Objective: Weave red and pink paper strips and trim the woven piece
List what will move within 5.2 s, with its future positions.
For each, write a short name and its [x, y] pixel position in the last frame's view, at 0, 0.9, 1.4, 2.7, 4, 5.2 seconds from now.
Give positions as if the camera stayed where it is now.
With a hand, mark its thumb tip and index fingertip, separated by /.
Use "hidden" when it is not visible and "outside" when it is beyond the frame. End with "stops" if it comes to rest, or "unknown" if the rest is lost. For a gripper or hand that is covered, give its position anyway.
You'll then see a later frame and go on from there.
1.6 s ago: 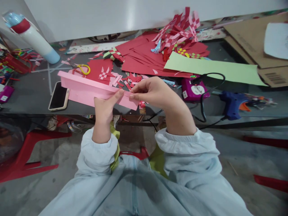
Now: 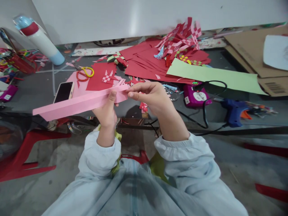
long creased pink paper strip: [88, 101] [98, 101] [98, 101] [96, 102] [97, 104] [84, 102]
left hand: [116, 89]/[106, 88] [122, 89]/[120, 95] [119, 90]/[116, 94] [117, 89]/[114, 93] [120, 91]/[116, 97] [117, 88]/[109, 89]
right hand: [124, 97]/[127, 93] [129, 90]/[133, 90] [127, 92]/[133, 90] [127, 90]/[130, 87] [129, 88]/[137, 90] [122, 90]/[123, 93]

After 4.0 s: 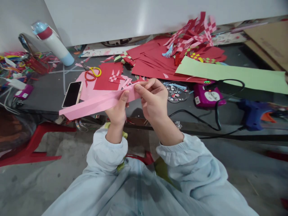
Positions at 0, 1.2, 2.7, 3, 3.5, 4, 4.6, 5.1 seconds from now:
long creased pink paper strip: [104, 102] [92, 100] [117, 95] [123, 95] [129, 96] [138, 87] [134, 89] [144, 85]
left hand: [126, 89]/[122, 95] [123, 86]/[116, 88] [123, 83]/[119, 86] [131, 86]/[127, 87] [138, 88]/[134, 89] [118, 81]/[114, 89] [129, 87]/[122, 92] [147, 102]/[139, 98]
right hand: [136, 87]/[143, 89] [129, 88]/[129, 92] [138, 89]/[139, 91] [135, 93]/[139, 94] [136, 96]/[139, 97] [145, 90]/[146, 91] [140, 84]/[139, 89] [142, 86]/[147, 89]

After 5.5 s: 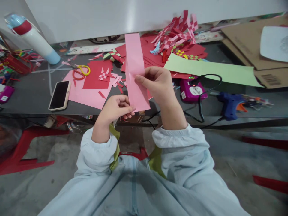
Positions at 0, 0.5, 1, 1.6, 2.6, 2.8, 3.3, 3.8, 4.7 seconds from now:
long creased pink paper strip: [136, 74] [140, 71] [135, 99] [126, 101] [135, 106] [133, 105] [128, 105] [128, 108] [128, 108]
left hand: [139, 110]/[133, 108] [139, 113]/[134, 111] [125, 90]/[125, 96] [120, 89]/[115, 90] [124, 92]/[121, 94] [124, 93]/[121, 98] [122, 89]/[119, 98] [118, 88]/[117, 94] [118, 89]/[117, 90]
right hand: [134, 79]/[142, 83] [137, 74]/[141, 78] [128, 92]/[134, 93] [127, 110]/[131, 109] [123, 93]/[126, 93] [121, 94]/[124, 93] [115, 93]/[123, 92] [118, 92]/[120, 90] [119, 89]/[122, 90]

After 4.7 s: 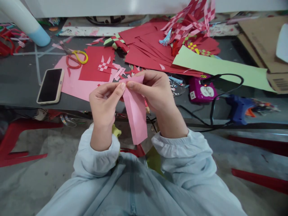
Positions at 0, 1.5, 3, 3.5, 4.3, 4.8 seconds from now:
long creased pink paper strip: [135, 108] [137, 109] [135, 106] [135, 107] [137, 105] [134, 100]
left hand: [125, 84]/[123, 85] [129, 85]/[123, 85] [130, 85]/[124, 85] [127, 83]/[122, 84] [131, 86]/[126, 87] [127, 82]/[124, 84]

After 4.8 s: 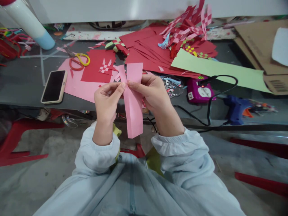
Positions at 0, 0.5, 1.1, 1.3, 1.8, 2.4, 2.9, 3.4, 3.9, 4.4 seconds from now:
long creased pink paper strip: [133, 100] [131, 100] [131, 96] [131, 96] [130, 96] [136, 96] [134, 93] [133, 97] stops

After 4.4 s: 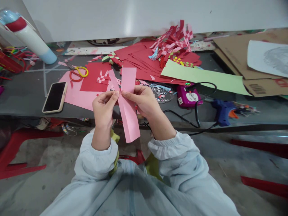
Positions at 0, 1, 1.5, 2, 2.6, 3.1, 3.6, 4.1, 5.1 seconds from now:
long creased pink paper strip: [127, 104] [127, 102] [129, 99] [130, 91] [130, 91] [131, 93] [131, 90] [132, 88] [131, 91]
left hand: [121, 92]/[117, 93] [121, 92]/[118, 92] [122, 92]/[118, 92] [125, 95]/[120, 93] [117, 88]/[120, 95] [127, 96]/[122, 96] [126, 96]/[122, 96] [127, 95]/[123, 95] [125, 93]/[120, 93]

